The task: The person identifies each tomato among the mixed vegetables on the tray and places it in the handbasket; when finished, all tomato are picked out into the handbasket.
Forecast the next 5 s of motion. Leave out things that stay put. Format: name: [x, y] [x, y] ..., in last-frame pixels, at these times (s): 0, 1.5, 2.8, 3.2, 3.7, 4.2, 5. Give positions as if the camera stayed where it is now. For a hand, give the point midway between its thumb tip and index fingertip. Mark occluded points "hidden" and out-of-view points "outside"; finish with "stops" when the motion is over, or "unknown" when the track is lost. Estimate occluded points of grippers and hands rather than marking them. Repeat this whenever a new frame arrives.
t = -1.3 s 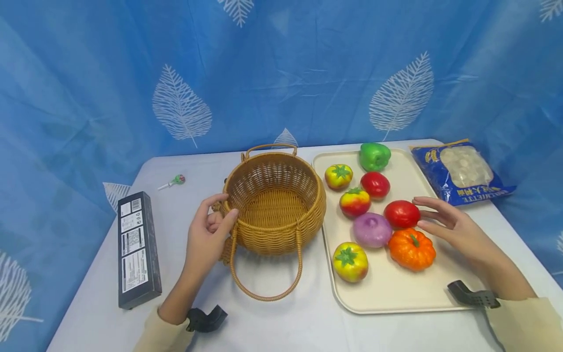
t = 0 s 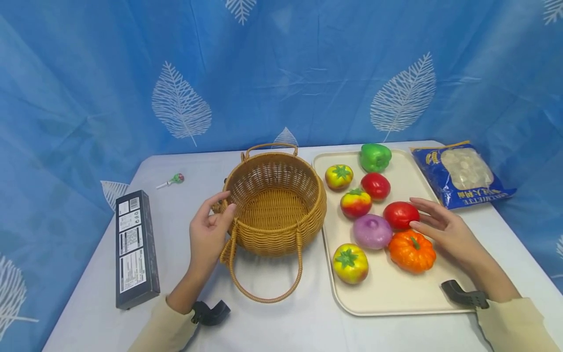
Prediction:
red and yellow tomato: [401, 215] [391, 195] [314, 186] [304, 188] [296, 200] [297, 210] [297, 210]
right hand: [414, 211] [407, 191] [328, 183] [316, 186] [321, 192] [344, 229] [361, 258]

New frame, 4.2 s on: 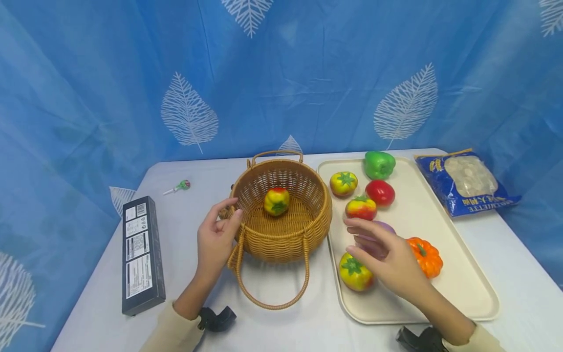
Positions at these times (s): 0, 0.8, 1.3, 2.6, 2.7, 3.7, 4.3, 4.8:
red and yellow tomato: [356, 271] [356, 271] [358, 271] [358, 269] [357, 269] [350, 257] [333, 238] [319, 209]
right hand: [350, 234] [367, 263] [366, 265] [368, 264] [369, 264] [363, 254] [345, 238] [329, 210]

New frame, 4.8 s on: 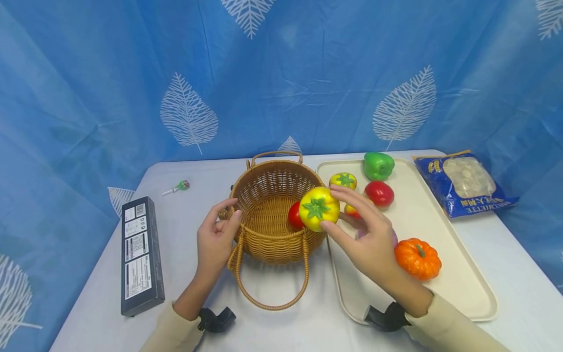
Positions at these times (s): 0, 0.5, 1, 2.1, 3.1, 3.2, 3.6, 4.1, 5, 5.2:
red and yellow tomato: [319, 209] [309, 186] [305, 173] [264, 206] stops
right hand: [329, 211] [316, 184] [309, 168] [326, 157] [414, 185] [411, 187] [397, 190] [389, 191] [390, 189] [393, 185]

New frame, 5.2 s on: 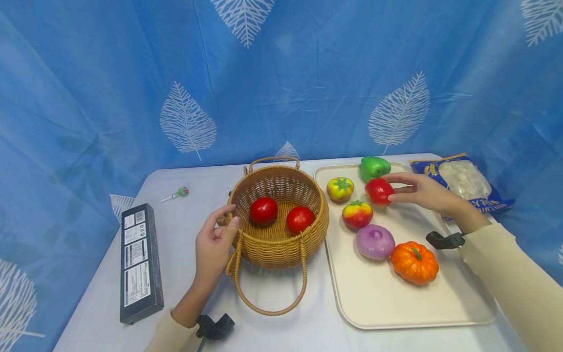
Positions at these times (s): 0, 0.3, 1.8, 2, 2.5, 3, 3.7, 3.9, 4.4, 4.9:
red tomato: [379, 192] [389, 182] [362, 171] [350, 174] [322, 187] [307, 193] [288, 210] [280, 214] [277, 238] [277, 238]
right hand: [389, 188] [399, 179] [373, 163] [360, 167] [330, 180] [314, 188] [288, 211] [281, 215] [284, 209] [331, 174]

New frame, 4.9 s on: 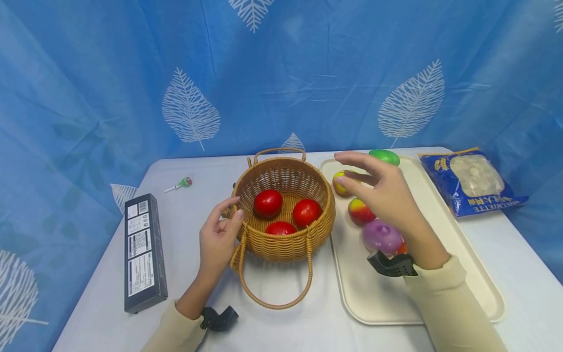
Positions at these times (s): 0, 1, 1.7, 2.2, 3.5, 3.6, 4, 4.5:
red and yellow tomato: [362, 210] [362, 210] [367, 214] [365, 203] [351, 187] [346, 187] [313, 190] [304, 180]
right hand: [340, 169] [375, 196] [363, 210] [363, 198] [355, 181] [351, 182] [323, 188] [315, 183]

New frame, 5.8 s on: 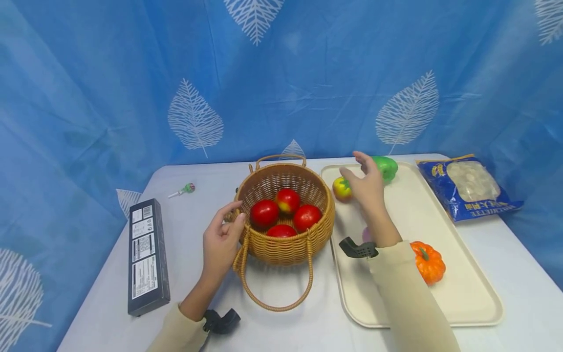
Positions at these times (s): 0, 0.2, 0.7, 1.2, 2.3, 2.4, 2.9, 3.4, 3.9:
red and yellow tomato: [344, 189] [344, 189] [347, 188] [345, 188] [344, 158] [342, 157] [326, 160] [305, 175] [290, 186]
right hand: [351, 160] [349, 171] [350, 179] [347, 183] [346, 154] [345, 152] [325, 157] [304, 174] [291, 185]

